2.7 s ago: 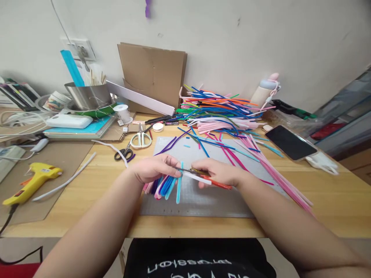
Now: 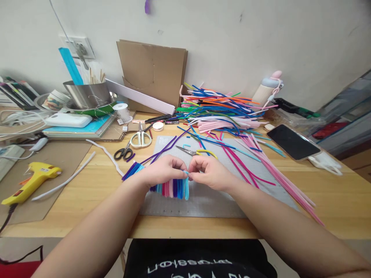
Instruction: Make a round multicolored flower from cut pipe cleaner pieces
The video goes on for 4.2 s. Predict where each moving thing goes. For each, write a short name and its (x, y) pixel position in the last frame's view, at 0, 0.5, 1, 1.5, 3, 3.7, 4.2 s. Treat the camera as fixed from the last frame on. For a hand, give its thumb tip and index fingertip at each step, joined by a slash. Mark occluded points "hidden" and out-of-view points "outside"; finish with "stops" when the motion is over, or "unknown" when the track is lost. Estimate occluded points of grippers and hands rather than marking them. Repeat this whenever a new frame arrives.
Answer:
multicolored pipe cleaner fringe on white stem: (163, 187) (163, 188) (162, 189) (162, 188) (162, 176) (165, 182) (165, 185)
left hand: (188, 176)/(186, 179) (186, 177)/(185, 179) (187, 177)/(183, 182) (186, 175)/(183, 181) (184, 150)/(181, 151) (190, 160)/(189, 164) (191, 164)/(189, 171)
right hand: (190, 177)/(191, 176) (188, 174)/(191, 178) (185, 176)/(191, 180) (187, 178)/(189, 180) (186, 163)/(189, 174) (192, 153)/(193, 159) (191, 156)/(193, 162)

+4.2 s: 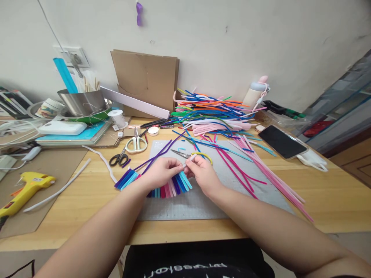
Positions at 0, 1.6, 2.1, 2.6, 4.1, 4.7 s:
multicolored pipe cleaner fringe on white stem: (161, 189) (155, 189) (151, 187) (144, 183) stops
long magenta pipe cleaner: (234, 169) (242, 152) (241, 143) (197, 167) (225, 185) (224, 187)
left hand: (185, 167)/(184, 174) (183, 166)/(181, 170) (180, 163)/(179, 163) (178, 161)/(180, 162) (178, 167)/(182, 158) (179, 165)/(181, 165)
right hand: (185, 160)/(187, 166) (230, 137)/(230, 137) (217, 122)/(219, 126) (188, 168)/(188, 167) (182, 168)/(186, 169) (183, 169)/(182, 166)

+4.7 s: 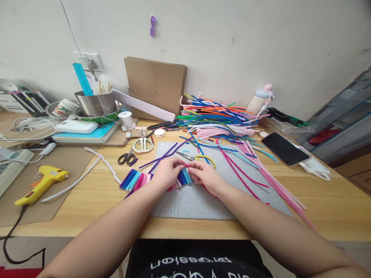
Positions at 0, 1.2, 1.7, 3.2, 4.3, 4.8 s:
multicolored pipe cleaner fringe on white stem: (153, 181) (160, 183) stops
long magenta pipe cleaner: (227, 188) (221, 191) (221, 192) (226, 191) (216, 201) (215, 201)

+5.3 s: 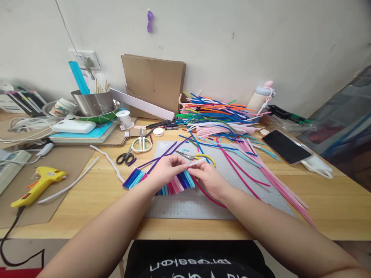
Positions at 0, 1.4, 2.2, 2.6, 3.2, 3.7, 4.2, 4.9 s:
multicolored pipe cleaner fringe on white stem: (162, 187) (151, 179) (150, 179) (151, 178) (159, 181) (164, 187) (165, 189) (165, 189)
long magenta pipe cleaner: (219, 203) (228, 155) (195, 141) (191, 136) (187, 129) (172, 129) (156, 137) (159, 143)
right hand: (187, 169)/(186, 169) (189, 165)/(191, 176) (190, 165)/(191, 171) stops

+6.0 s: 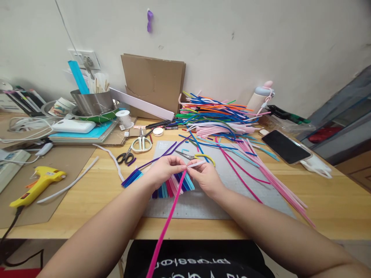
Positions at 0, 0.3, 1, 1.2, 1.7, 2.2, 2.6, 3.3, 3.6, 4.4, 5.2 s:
multicolored pipe cleaner fringe on white stem: (162, 189) (162, 189) (163, 191) (162, 191) (160, 192) (155, 188) (154, 184) (152, 182) (154, 182) (157, 176) (151, 177)
long magenta pipe cleaner: (166, 225) (165, 225) (177, 229) (173, 226) (171, 226) (165, 222) (229, 202) (207, 221) (209, 224) (207, 220) (226, 214)
left hand: (188, 167)/(184, 168) (188, 166)/(184, 167) (191, 168)/(185, 168) (190, 168)/(186, 167) (187, 166)/(184, 169) (179, 160)/(178, 164) (176, 153)/(173, 160) (188, 167)/(188, 163) (207, 198)/(219, 194) (190, 160)/(189, 160) (181, 154)/(178, 158)
right hand: (184, 168)/(188, 168) (185, 167)/(188, 167) (185, 168)/(188, 168) (186, 168)/(189, 168) (188, 170)/(187, 167) (178, 179)/(172, 190) (189, 169)/(195, 182) (182, 174)/(185, 180) (184, 171)/(190, 176) (186, 166)/(185, 168) (187, 168)/(190, 172)

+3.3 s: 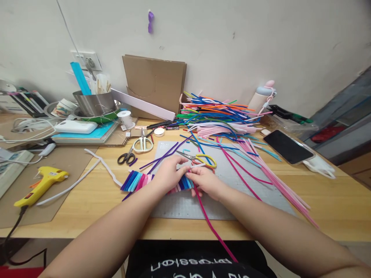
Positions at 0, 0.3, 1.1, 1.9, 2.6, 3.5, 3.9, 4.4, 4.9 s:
multicolored pipe cleaner fringe on white stem: (154, 182) (156, 182) (159, 176) (153, 177) (153, 177) (159, 180) stops
long magenta pipe cleaner: (209, 222) (210, 225) (209, 220) (228, 214) (222, 208) (218, 211) (217, 213) (217, 210) (220, 192)
left hand: (189, 167)/(190, 163) (209, 198)/(220, 194) (191, 160)/(190, 160) (183, 154)/(180, 158) (184, 153)/(180, 156) (187, 157)/(182, 159) (187, 157)/(182, 159) (187, 158)/(183, 160) (185, 156)/(181, 158)
right hand: (184, 174)/(186, 180) (186, 171)/(192, 176) (187, 166)/(186, 168) (188, 168)/(192, 172) (187, 167)/(189, 170) (188, 168)/(190, 168) (188, 168)/(191, 168) (187, 170)/(191, 169) (199, 163)/(200, 170)

